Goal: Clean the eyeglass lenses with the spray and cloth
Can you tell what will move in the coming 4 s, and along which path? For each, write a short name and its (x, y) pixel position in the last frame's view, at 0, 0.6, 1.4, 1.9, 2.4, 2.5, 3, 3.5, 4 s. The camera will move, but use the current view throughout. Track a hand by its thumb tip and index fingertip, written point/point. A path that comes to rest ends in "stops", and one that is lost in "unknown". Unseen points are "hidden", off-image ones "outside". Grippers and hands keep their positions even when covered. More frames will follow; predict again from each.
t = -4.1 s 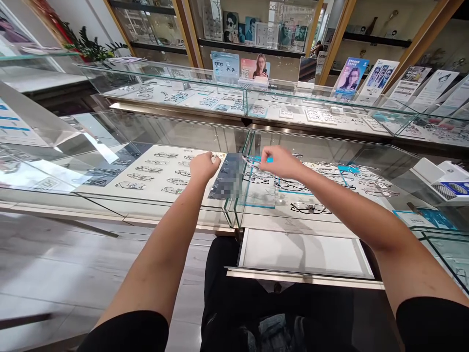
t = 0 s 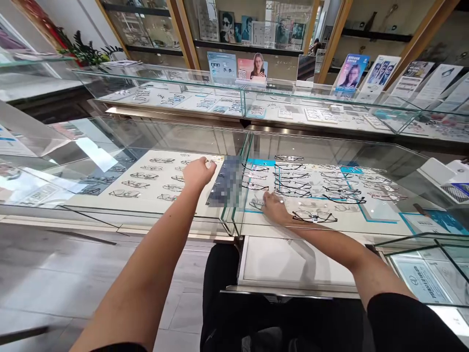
thin metal-frame eyeglasses: hidden (260, 233) (254, 157) (255, 157) (254, 157) stops

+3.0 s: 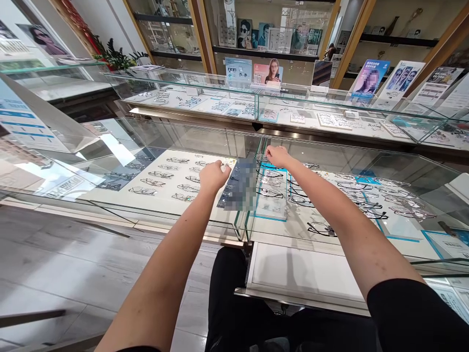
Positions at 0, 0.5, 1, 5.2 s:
beige cleaning cloth: (224, 168) (224, 168) (224, 168) (214, 176)
left hand: (227, 167)/(223, 171) (226, 167)/(223, 171) (226, 167)/(223, 170) (219, 176)/(216, 166)

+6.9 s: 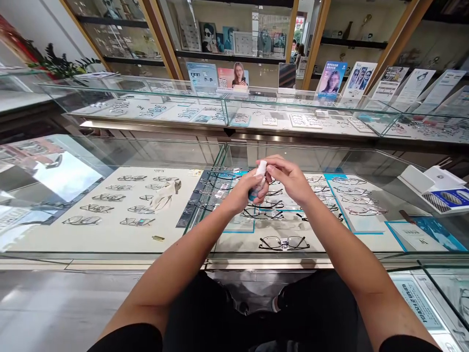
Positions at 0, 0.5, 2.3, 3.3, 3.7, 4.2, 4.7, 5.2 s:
white spray bottle: (257, 181) (256, 190) (243, 171) (244, 170) (234, 162) (251, 179) (257, 182) (245, 172)
pink round-frame eyeglasses: hidden hidden (318, 156) (267, 172) (276, 171) (281, 158) (293, 152) (301, 148)
left hand: (265, 175)/(266, 181) (256, 165)/(261, 198) (264, 169)/(252, 177) (265, 172)/(261, 174) (249, 162)/(247, 166) (264, 176)/(266, 165) (270, 182)/(271, 175) (242, 155)/(253, 175)
right hand: (266, 167)/(255, 166) (258, 177)/(255, 175) (311, 157)/(306, 167) (268, 173)/(271, 176) (278, 173)/(284, 175) (283, 161)/(288, 165) (294, 155)/(294, 158) (302, 152)/(302, 154)

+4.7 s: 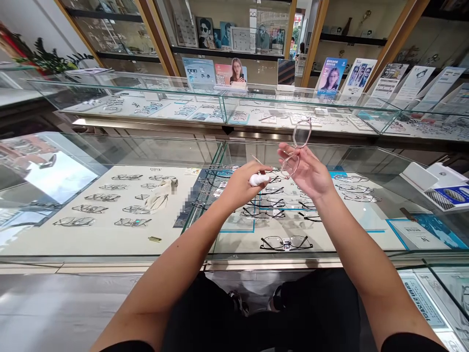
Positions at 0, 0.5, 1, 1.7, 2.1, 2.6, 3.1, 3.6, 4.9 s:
white spray bottle: (258, 180) (245, 169) (233, 170) (250, 180) (250, 175) (175, 152) (176, 158) hidden (178, 163)
pink round-frame eyeglasses: (296, 149) (304, 144) (280, 158) (270, 163) (276, 159) (293, 148) (296, 147) (300, 145) (290, 151)
left hand: (271, 180)/(272, 173) (243, 152)/(253, 172) (217, 138)/(236, 177) (259, 165)/(251, 189) (260, 164)/(253, 185) (189, 160)/(178, 152) (201, 159)/(185, 152) (210, 154)/(204, 141) (226, 183)/(221, 177)
right hand: (297, 152)/(297, 155) (306, 148)/(305, 150) (281, 162)/(283, 166) (273, 169)/(274, 173) (279, 162)/(280, 166) (295, 150)/(296, 152) (299, 147)/(299, 149) (302, 146)/(302, 148) (292, 154)/(293, 156)

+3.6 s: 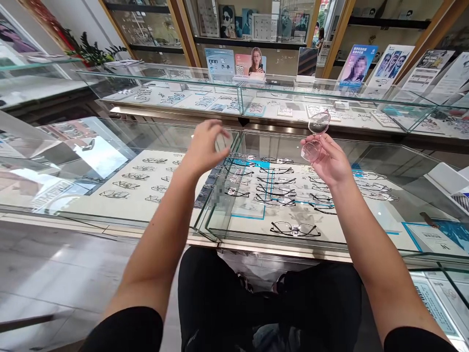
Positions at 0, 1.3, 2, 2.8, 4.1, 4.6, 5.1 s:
pink round-frame eyeglasses: (315, 135) (305, 141) (313, 138) (322, 135) (321, 135) (325, 134) (377, 124)
left hand: (228, 140)/(223, 128) (239, 170)/(235, 164) (229, 185)/(231, 187) (275, 204)/(275, 189) (272, 183)/(270, 173) (273, 175)/(272, 166) (329, 200)/(327, 182)
right hand: (317, 136)/(317, 138) (307, 143)/(307, 146) (316, 139)/(316, 141) (323, 135)/(324, 139) (323, 134)/(322, 139) (328, 133)/(326, 138) (386, 125)/(381, 130)

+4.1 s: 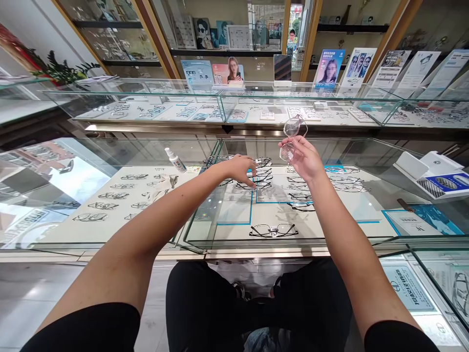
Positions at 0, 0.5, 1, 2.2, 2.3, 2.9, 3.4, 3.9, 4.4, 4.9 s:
pink round-frame eyeglasses: (291, 139) (294, 137) (340, 125) (338, 125) (338, 124) (343, 123) (381, 117) (379, 118) (375, 119) (366, 120)
black rectangular eyeglasses: (302, 206) (302, 206) (302, 206) (302, 206) (302, 206) (306, 187) (305, 186) stops
left hand: (255, 189)/(253, 178) (255, 180)/(254, 171) (310, 199)/(308, 182) (301, 178)/(299, 166) (304, 178)/(304, 166) (302, 185)/(299, 187) (348, 187)/(344, 169) (348, 187)/(349, 172) (341, 168)/(339, 159) (271, 235)/(267, 229)
right hand: (292, 138)/(293, 143) (296, 137)/(297, 141) (347, 125)/(345, 129) (343, 124)/(338, 128) (343, 124)/(339, 128) (347, 123)/(342, 126) (389, 119)/(385, 120) (385, 118)/(377, 121) (382, 118)/(377, 121) (371, 120)/(367, 122)

